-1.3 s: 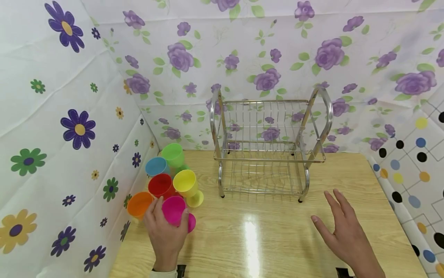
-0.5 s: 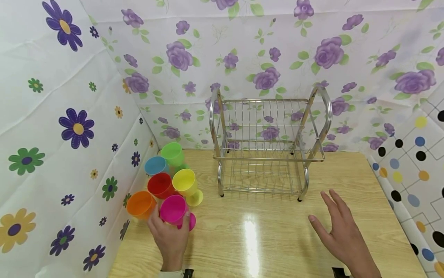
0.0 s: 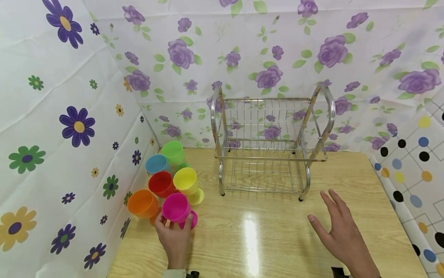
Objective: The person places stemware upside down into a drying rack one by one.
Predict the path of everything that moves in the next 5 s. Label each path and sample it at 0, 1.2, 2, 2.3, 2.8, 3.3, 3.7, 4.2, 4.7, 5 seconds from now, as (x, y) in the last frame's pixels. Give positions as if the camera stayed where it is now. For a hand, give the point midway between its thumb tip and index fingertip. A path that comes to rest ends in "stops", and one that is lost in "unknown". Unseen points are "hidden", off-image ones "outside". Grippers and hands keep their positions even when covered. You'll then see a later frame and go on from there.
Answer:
pink plastic goblet: (178, 209) (189, 205) (220, 204) (237, 208) (250, 215) (259, 218) (260, 214) (259, 207) (254, 205) (252, 204)
left hand: (177, 210) (187, 204) (215, 203) (232, 207) (246, 214) (255, 216) (255, 214) (239, 209) (238, 204) (240, 200)

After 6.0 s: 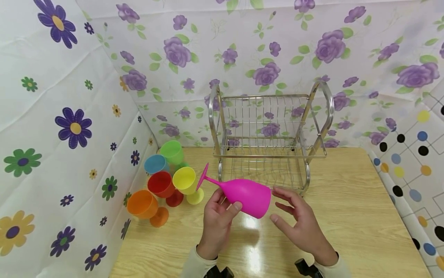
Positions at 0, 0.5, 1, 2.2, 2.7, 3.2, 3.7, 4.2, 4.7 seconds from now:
pink plastic goblet: (246, 196) (244, 178) (254, 152) (285, 122) (292, 125) (296, 127) stops
left hand: (234, 191) (232, 174) (245, 148) (280, 116) (289, 121) (293, 123) (293, 122) (284, 120) (250, 132)
right hand: (269, 200) (293, 186) (305, 173) (302, 170) stops

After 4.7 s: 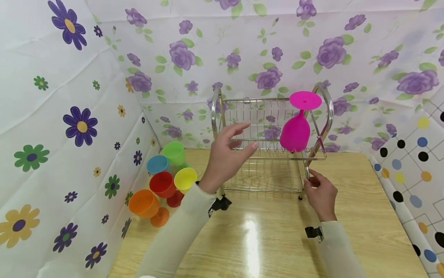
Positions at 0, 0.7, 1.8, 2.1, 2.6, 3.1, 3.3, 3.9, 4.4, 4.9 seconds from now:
orange plastic goblet: (146, 205) (146, 205) (146, 205) (145, 204) (147, 205) (145, 209) (146, 210) (174, 202) (198, 196) (219, 193)
left hand: (251, 134) (188, 166) (138, 201) (143, 201) (147, 203) (146, 207) (146, 209) (173, 203) (195, 197) (215, 192)
right hand: (302, 172) (302, 172) (302, 173) (302, 172) (302, 173) (302, 173) (302, 173) (302, 176) (302, 179) (291, 185)

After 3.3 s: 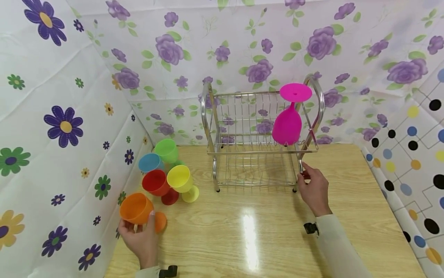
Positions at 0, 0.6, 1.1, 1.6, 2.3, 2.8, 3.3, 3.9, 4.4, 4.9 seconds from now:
orange plastic goblet: (137, 210) (164, 201) (188, 194) (209, 190) (247, 196) (259, 204) (260, 209) (263, 199) (260, 197) (257, 199)
left hand: (139, 208) (165, 202) (187, 195) (207, 189) (244, 195) (255, 202) (256, 207) (247, 204) (241, 200) (242, 195)
right hand: (295, 166) (295, 170) (295, 172) (284, 179) (265, 196) (262, 202) (262, 208) (272, 200) (274, 198) (272, 201)

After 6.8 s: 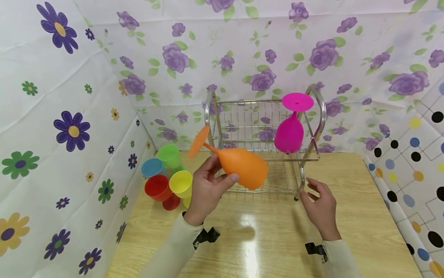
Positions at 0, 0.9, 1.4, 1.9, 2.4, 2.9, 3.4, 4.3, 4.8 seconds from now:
orange plastic goblet: (243, 166) (252, 125) (256, 128) (259, 132) stops
left hand: (230, 162) (245, 119) (253, 122) (256, 126) (257, 129) (255, 127) (245, 132) (193, 162) (179, 178)

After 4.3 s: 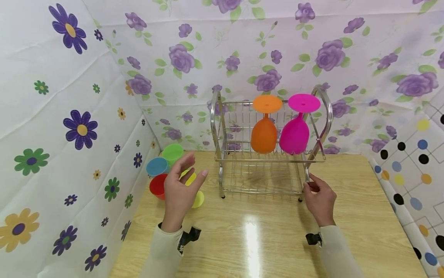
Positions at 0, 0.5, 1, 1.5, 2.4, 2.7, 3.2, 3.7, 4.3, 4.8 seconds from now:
yellow plastic goblet: (189, 179) (189, 179) (189, 179) (187, 184) (189, 184) (189, 185) (191, 186) (203, 190) (227, 194) (246, 200)
left hand: (198, 161) (184, 177) (183, 187) (185, 187) (187, 186) (186, 187) (188, 187) (200, 190) (224, 193) (244, 199)
right hand: (302, 176) (302, 177) (302, 177) (302, 177) (302, 177) (302, 177) (302, 178) (296, 182) (281, 186) (271, 193)

